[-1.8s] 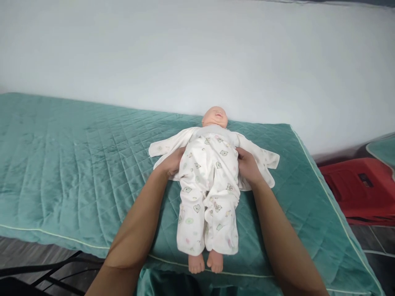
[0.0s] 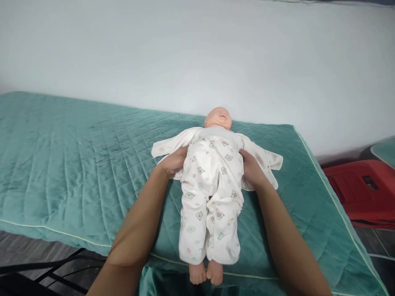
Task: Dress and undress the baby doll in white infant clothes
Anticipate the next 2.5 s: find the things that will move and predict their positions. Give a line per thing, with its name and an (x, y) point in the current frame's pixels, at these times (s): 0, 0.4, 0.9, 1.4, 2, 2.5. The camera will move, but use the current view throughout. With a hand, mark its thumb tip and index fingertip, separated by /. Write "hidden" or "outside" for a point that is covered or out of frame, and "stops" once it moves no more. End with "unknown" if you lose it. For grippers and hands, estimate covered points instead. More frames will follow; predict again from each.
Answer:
right hand: (230, 162)/(229, 157) (227, 160)/(225, 150) (229, 158)/(227, 149) (228, 158)/(227, 149) (226, 156)/(226, 150) (227, 156)/(226, 152)

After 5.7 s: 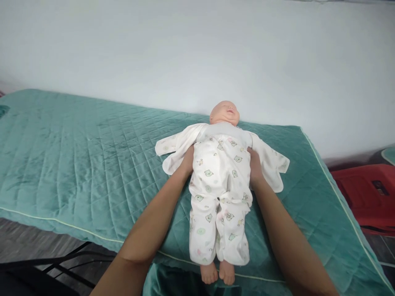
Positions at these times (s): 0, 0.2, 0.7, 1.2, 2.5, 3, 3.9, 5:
left hand: (205, 149)/(206, 148) (205, 149)/(208, 148) (209, 149)/(211, 146) (210, 150)/(211, 144) (222, 145)/(219, 140) (216, 143)/(213, 143) (214, 131)/(213, 133) (202, 127)/(201, 131)
right hand: (239, 150)/(234, 151) (236, 151)/(234, 151) (237, 151)/(235, 150) (237, 150)/(236, 150) (232, 145)/(233, 141) (228, 146)/(238, 153) (234, 132)/(236, 136) (241, 134)/(241, 140)

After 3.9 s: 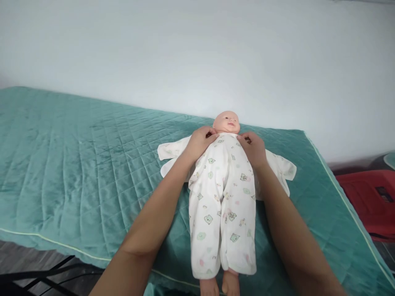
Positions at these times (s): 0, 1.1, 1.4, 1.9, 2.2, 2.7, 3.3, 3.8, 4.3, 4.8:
left hand: (217, 135)/(217, 138) (205, 130)/(203, 135) (208, 135)/(206, 136) (204, 140)/(216, 133) (204, 143)/(211, 134) (194, 194)/(200, 183) (207, 281)/(213, 264) (202, 288)/(214, 284) (195, 290)/(207, 280) (241, 269)/(236, 256)
right hand: (239, 136)/(240, 141) (246, 138)/(246, 145) (244, 140)/(245, 143) (245, 142)/(237, 136) (246, 145)/(237, 138) (258, 188)/(253, 172) (224, 269)/(221, 263) (219, 265)/(215, 264) (244, 278)/(234, 273) (252, 266)/(247, 268)

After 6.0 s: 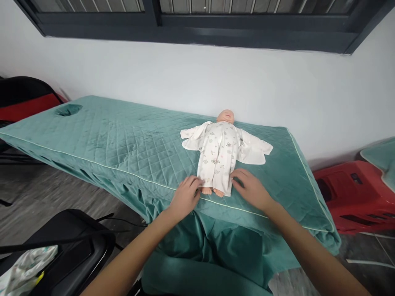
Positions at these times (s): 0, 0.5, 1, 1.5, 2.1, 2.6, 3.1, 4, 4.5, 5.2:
white printed baby pants: (218, 160) (217, 161) (218, 160) (222, 159) (218, 168) stops
left hand: (197, 191)/(203, 186) (196, 158)/(201, 150) (209, 153)/(214, 147) (212, 153)/(215, 149) (203, 163)/(209, 163) (192, 147)/(188, 143) (187, 145)/(183, 144) (215, 150)/(219, 149) (214, 126)/(216, 123) (224, 117)/(225, 119)
right hand: (234, 180)/(230, 180) (235, 161)/(231, 158) (230, 159)/(225, 157) (235, 167)/(229, 166) (237, 169)/(230, 169) (258, 155)/(262, 154) (237, 143)/(239, 146) (224, 157)/(226, 160) (229, 122)/(230, 124) (229, 122)/(229, 125)

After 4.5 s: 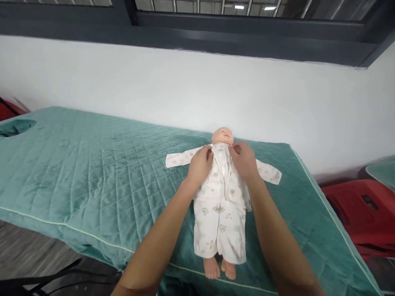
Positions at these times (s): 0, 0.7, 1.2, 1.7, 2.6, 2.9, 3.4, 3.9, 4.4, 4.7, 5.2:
left hand: (212, 154)/(214, 149) (223, 141)/(225, 143) (223, 143)/(224, 145) (223, 146)/(223, 145) (223, 148)/(222, 141) (220, 148)/(223, 144) (219, 147)/(227, 144) (219, 146)/(227, 145) (224, 147)/(227, 145) (222, 147)/(228, 147) (220, 146)/(225, 145)
right hand: (231, 148)/(232, 151) (230, 147)/(230, 150) (229, 145)/(224, 144) (226, 146)/(223, 145) (223, 149)/(224, 146) (224, 149)/(225, 147) (228, 148)/(227, 145) (234, 149)/(227, 149) (231, 149)/(225, 148) (232, 149)/(227, 148) (236, 147)/(234, 146)

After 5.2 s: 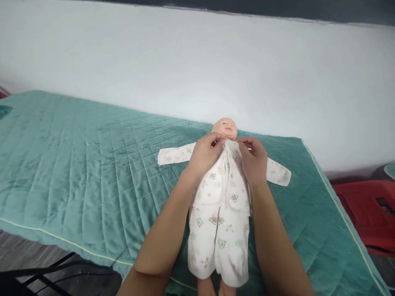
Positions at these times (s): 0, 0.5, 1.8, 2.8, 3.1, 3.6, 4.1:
left hand: (222, 142)/(229, 141) (223, 155)/(223, 156) (224, 156)/(225, 156) (226, 156)/(226, 155) stops
right hand: (242, 144)/(239, 142) (227, 162)/(231, 160) (227, 158)/(227, 156) (223, 163)/(227, 157) (223, 163)/(226, 154) (222, 163)/(226, 153) (235, 155)/(231, 154)

